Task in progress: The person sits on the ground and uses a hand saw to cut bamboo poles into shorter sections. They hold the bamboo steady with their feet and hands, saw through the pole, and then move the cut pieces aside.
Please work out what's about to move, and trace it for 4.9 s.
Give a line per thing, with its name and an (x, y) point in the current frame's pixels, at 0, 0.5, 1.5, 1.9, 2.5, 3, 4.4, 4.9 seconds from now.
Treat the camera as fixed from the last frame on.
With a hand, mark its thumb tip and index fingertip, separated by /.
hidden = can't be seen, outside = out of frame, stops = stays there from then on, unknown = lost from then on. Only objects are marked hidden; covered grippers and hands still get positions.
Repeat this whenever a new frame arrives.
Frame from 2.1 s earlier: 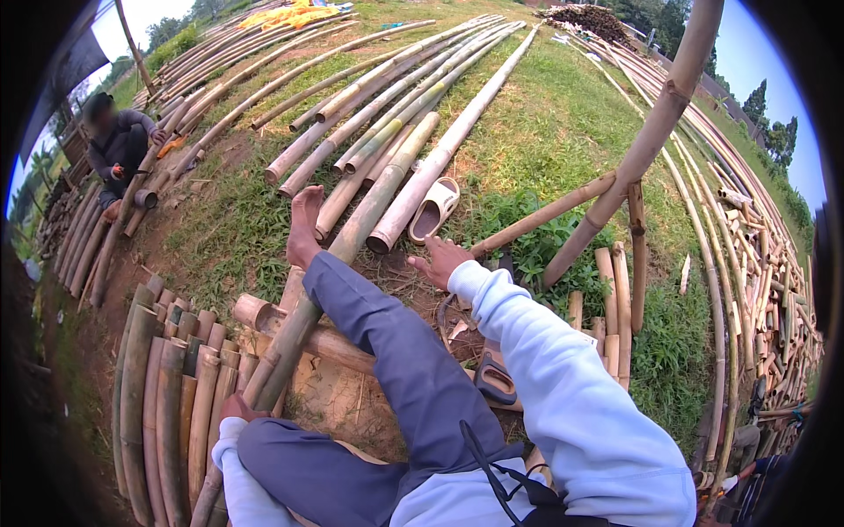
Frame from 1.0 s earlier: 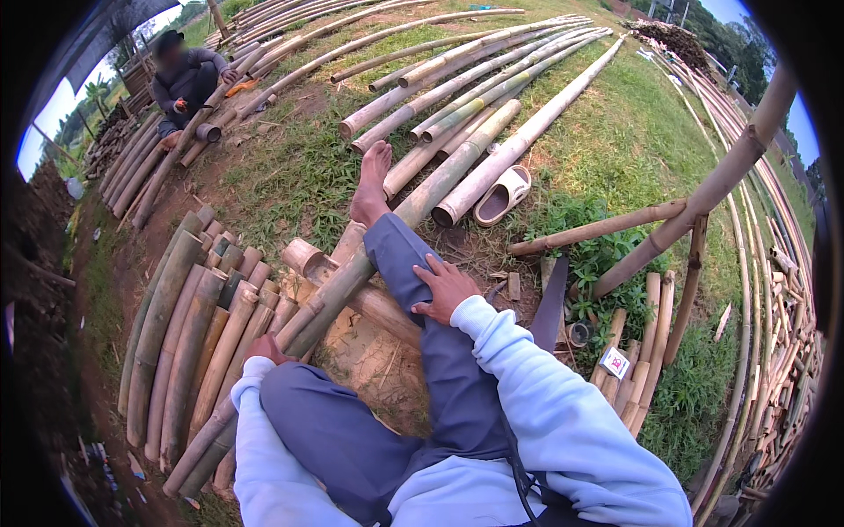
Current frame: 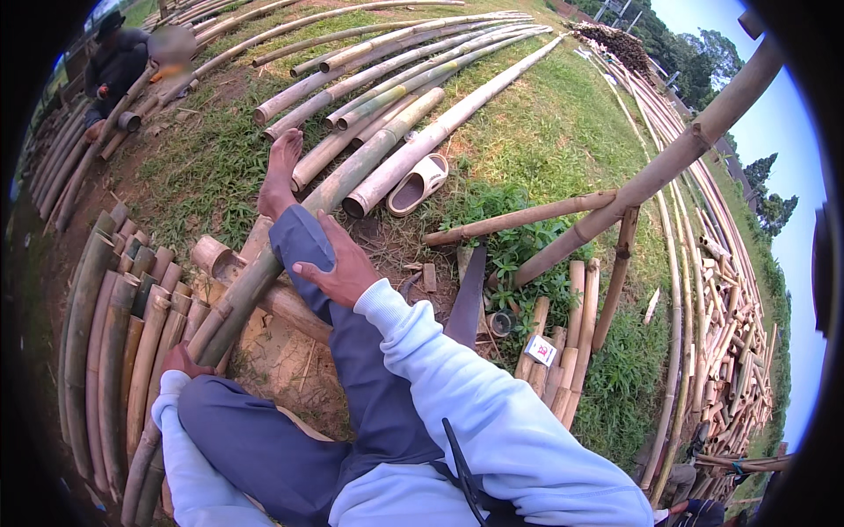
hand saw: (463, 320) (463, 320) (463, 320) (463, 320) (460, 323) (459, 326) (440, 341) (440, 341)
thin brown bamboo stick: (165, 395) (163, 408) (171, 387) (163, 400) (162, 409) (159, 423) (167, 419) (160, 422)
left hand: (213, 374)/(186, 345) (210, 372)/(186, 348) (212, 368)/(189, 346) (211, 369)/(188, 347) (213, 372)/(186, 348) (215, 373)/(193, 357) (223, 373)/(201, 354) (216, 371)/(194, 351)
right hand: (298, 274)/(325, 214) (291, 275)/(298, 213) (321, 305)/(330, 259) (414, 336)/(423, 307) (428, 384)/(435, 359) (433, 376)/(439, 361) (629, 233)/(609, 115) (645, 236)/(601, 119)

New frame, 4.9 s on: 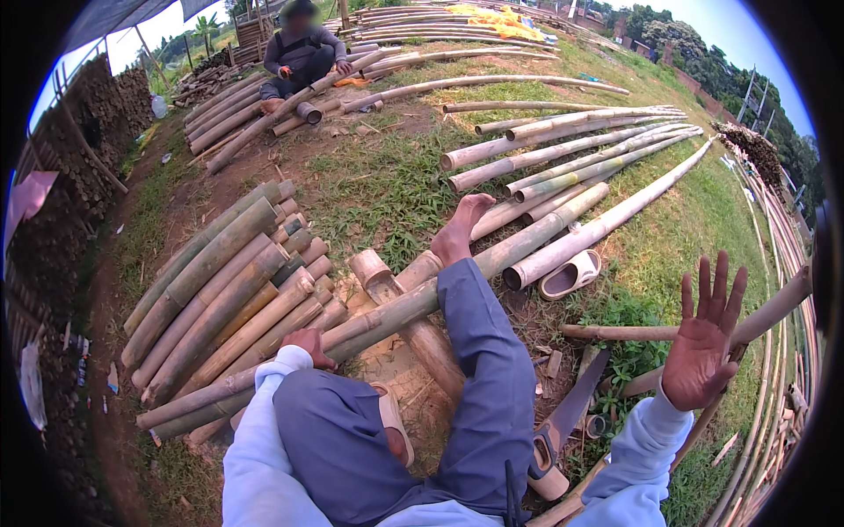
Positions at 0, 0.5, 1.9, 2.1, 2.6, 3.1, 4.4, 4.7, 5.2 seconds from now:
hand saw: (564, 416) (564, 416) (564, 416) (564, 416) (565, 410) (566, 416) (510, 352) (399, 345) (391, 347)
thin brown bamboo stick: (251, 377) (255, 376) (248, 379) (245, 378) (262, 361) (266, 367) (251, 379) (256, 375) (297, 343)
right hand: (744, 368)/(740, 265) (783, 355)/(760, 229) outside (576, 418)/(573, 404) (523, 453)/(535, 442) (516, 458)/(533, 445) (501, 476)/(520, 467) (423, 403)/(432, 394) (408, 404)/(416, 394)

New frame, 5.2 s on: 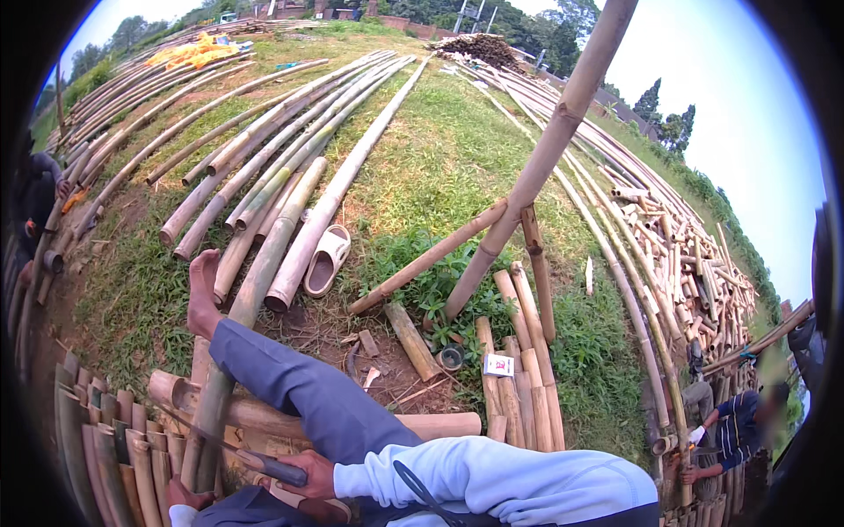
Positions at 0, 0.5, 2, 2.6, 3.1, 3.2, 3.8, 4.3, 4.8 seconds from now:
hand saw: (231, 448) (244, 445) (250, 445) (218, 428) (215, 426) (216, 423) (218, 429) (213, 430) (245, 442)
thin brown bamboo stick: (185, 490) (179, 519) outside outside outside outside outside stops
left hand: (218, 490)/(183, 468) (215, 489)/(181, 470) (224, 488)/(200, 484) (220, 486)/(198, 483) (221, 479)/(198, 474) (222, 480)/(199, 474) (224, 486)/(198, 480) stops
right hand: (287, 482)/(285, 469) (282, 477)/(281, 463) (315, 477)/(323, 472) (277, 459)/(287, 453) (272, 456)/(277, 446) (275, 455)/(281, 445) (273, 465)/(271, 444) (270, 465)/(267, 448) (316, 475)/(302, 460)

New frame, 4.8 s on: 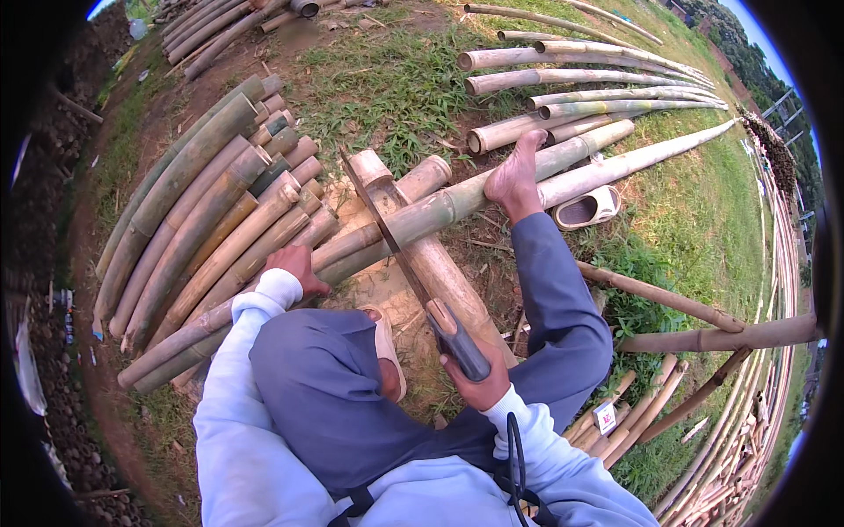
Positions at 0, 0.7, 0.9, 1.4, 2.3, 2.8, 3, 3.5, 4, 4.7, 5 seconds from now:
hand saw: (413, 281) (391, 237) (388, 235) (390, 236) (393, 230) (395, 232) (395, 232) (418, 298) (390, 233) (408, 263) (409, 283)
right hand: (444, 362)/(446, 339) (411, 306)/(417, 285) (410, 305)/(416, 284) (414, 306)/(418, 286) (419, 305)/(423, 288) (423, 306)/(426, 291) (422, 306)/(424, 289) (450, 379)/(454, 358) (416, 305)/(421, 285) (442, 350)/(448, 329) (440, 370)/(446, 351)

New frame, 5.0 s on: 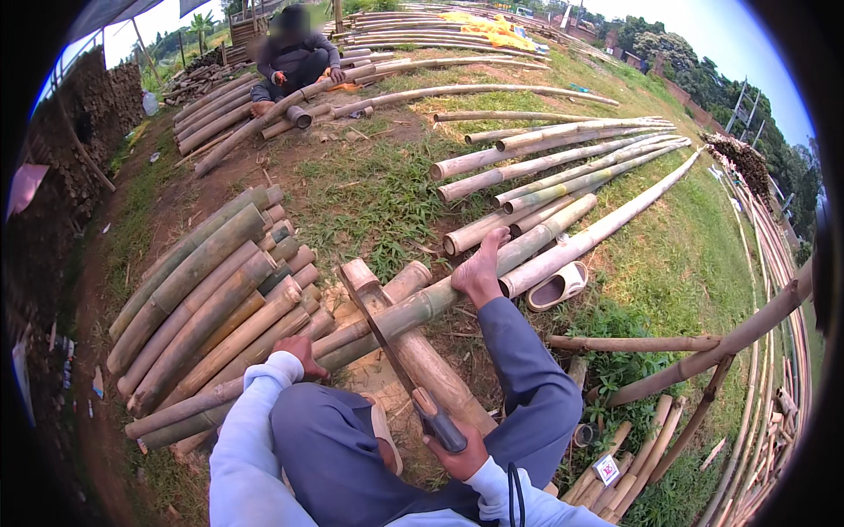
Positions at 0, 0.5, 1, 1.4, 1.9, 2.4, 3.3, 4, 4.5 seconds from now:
hand saw: (398, 368) (384, 331) (376, 327) (422, 393) (438, 416) (408, 382) (381, 331) stops
thin brown bamboo stick: (241, 386) (247, 382) (242, 382) (246, 385) (251, 382) (247, 385) (257, 403) (227, 473) hidden
left hand: (328, 375)/(307, 353) (328, 376)/(306, 356) (326, 373)/(304, 355) (330, 379)/(308, 360) (328, 380)/(306, 357) (329, 378)/(307, 357) (310, 396)/(297, 379) (305, 429)/(297, 410) (321, 374)/(298, 335)
right hand: (429, 439)/(433, 423) (406, 399)/(410, 383) (401, 389)/(404, 373) (451, 460)/(451, 444) (462, 478)/(463, 459) (437, 448)/(437, 428) (398, 386)/(401, 373) stops

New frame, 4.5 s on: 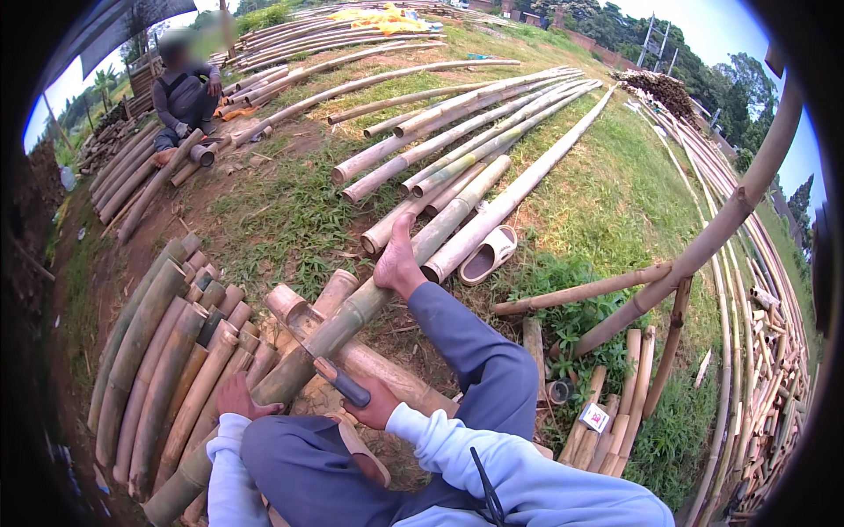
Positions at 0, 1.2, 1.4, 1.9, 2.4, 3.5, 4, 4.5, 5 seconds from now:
left hand: (277, 409)/(243, 378) (280, 417)/(256, 392) stops

